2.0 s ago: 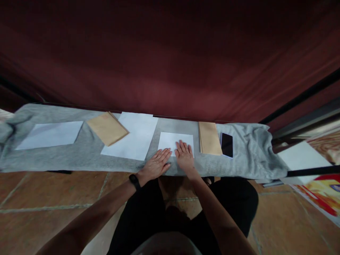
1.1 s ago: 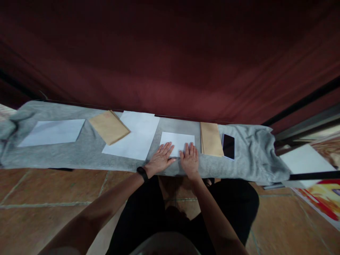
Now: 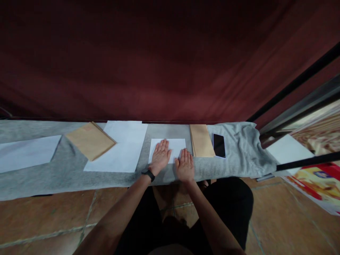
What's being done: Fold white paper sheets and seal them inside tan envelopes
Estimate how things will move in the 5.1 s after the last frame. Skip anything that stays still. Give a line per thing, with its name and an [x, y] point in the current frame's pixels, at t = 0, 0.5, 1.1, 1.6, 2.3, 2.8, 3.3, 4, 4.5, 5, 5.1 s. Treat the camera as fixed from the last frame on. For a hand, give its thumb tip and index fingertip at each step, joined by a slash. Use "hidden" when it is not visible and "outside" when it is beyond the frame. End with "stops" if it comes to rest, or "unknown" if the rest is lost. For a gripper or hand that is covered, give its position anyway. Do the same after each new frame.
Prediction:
folded white paper sheet: [168, 151] [168, 151] [168, 151] [168, 151] [166, 134] [166, 156] [167, 155] [168, 158] [168, 160] stops
left hand: [170, 151]/[168, 142] [166, 150]/[167, 141] [159, 150]/[155, 140] [156, 161]/[150, 150] [152, 160]/[149, 151] [152, 163]/[157, 156] [155, 170]/[158, 167] [149, 173]/[162, 166] [150, 173]/[162, 168] [149, 177]/[162, 168] [148, 177]/[162, 168]
right hand: [177, 159]/[183, 150] [167, 148]/[169, 142] [175, 151]/[181, 143] [183, 153]/[187, 148] [183, 139]/[181, 139] [175, 173]/[171, 172] [178, 170]/[174, 165] [183, 172]/[174, 165] [182, 164]/[174, 161] [165, 157]/[161, 151] [166, 153]/[162, 147]

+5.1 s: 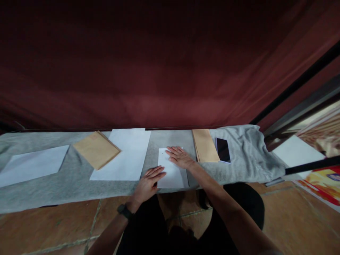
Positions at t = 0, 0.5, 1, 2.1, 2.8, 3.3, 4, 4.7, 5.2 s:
left hand: [154, 185]/[167, 175] [154, 184]/[167, 175] [155, 184]/[167, 175] [168, 167]/[173, 159] [171, 160]/[168, 149] [171, 180]/[174, 168] [171, 189]/[174, 175] [170, 188]/[174, 174] [168, 183]/[173, 173]
right hand: [170, 159]/[166, 153] [171, 155]/[169, 147] [175, 182]/[170, 171] [187, 180]/[177, 172] stops

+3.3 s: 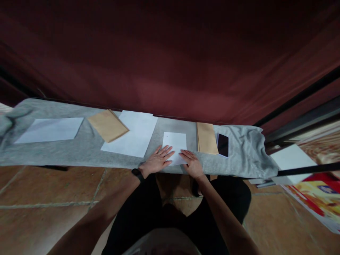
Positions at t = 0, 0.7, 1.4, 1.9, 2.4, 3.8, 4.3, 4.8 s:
left hand: [170, 162]/[175, 153] [170, 170]/[174, 158] [170, 168]/[174, 157] [168, 164]/[174, 157] [155, 156]/[167, 151] [154, 151]/[164, 145] [155, 145]/[162, 137] [173, 153]/[171, 143]
right hand: [185, 164]/[178, 155] [184, 163]/[179, 154] [185, 163]/[179, 154] [184, 164]/[178, 156] [179, 156]/[175, 150] [184, 140]/[183, 140] [190, 140]/[188, 141] [188, 143]/[189, 137]

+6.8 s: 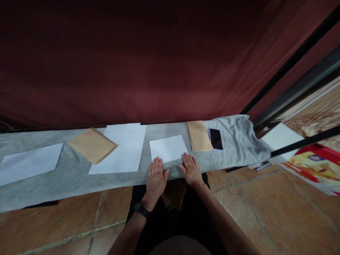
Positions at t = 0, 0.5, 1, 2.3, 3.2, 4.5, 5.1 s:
left hand: [166, 170]/[161, 160] [161, 169]/[156, 159] [168, 159]/[167, 149] [167, 152]/[166, 144] [161, 149]/[153, 142] [164, 149]/[160, 141] [172, 150]/[171, 142]
right hand: [181, 166]/[182, 156] [185, 162]/[186, 154] [170, 157]/[170, 148] [168, 150]/[168, 144] [174, 145]/[179, 138] stops

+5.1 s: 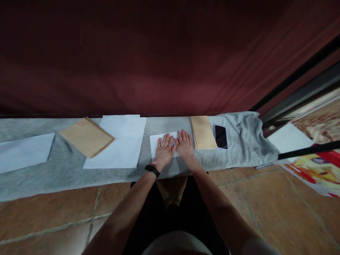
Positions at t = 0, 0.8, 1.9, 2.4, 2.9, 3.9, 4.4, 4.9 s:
left hand: [174, 147]/[172, 138] [169, 147]/[163, 137] [162, 151]/[153, 142] [160, 151]/[152, 142] [179, 164]/[177, 153] [163, 167]/[157, 155] [165, 169]/[163, 157] [161, 169]/[156, 157]
right hand: [176, 140]/[179, 132] [176, 140]/[179, 132] [169, 156]/[172, 145] [179, 158]/[185, 147] [180, 158]/[186, 148] [176, 161]/[178, 151] [174, 165]/[174, 154] [183, 163]/[186, 153]

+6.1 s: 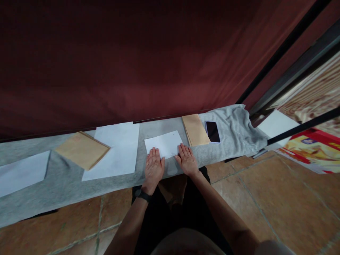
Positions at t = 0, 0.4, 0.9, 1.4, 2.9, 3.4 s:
left hand: [163, 159]/[158, 150] [157, 160]/[152, 151] [164, 155]/[162, 145] [162, 151]/[161, 142] [159, 152]/[150, 145] [156, 154]/[151, 147]
right hand: [176, 156]/[178, 146] [179, 156]/[182, 147] [164, 152]/[165, 145] [164, 149]/[164, 142] [171, 143]/[175, 135] [173, 155]/[174, 146]

